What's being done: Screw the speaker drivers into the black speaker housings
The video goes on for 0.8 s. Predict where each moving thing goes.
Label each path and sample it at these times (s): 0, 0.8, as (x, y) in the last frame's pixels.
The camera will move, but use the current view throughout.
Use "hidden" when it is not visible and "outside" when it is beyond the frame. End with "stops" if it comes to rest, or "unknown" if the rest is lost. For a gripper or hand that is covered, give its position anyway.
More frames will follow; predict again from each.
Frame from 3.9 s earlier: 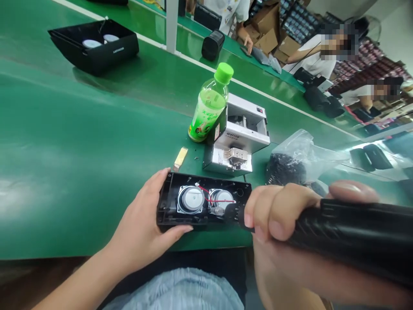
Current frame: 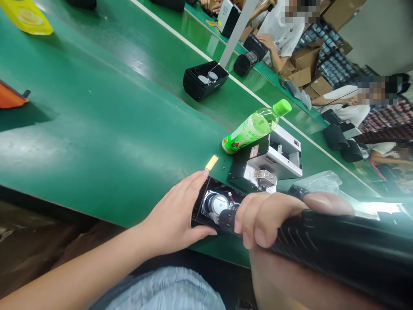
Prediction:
black electric screwdriver: (329, 243) (296, 236)

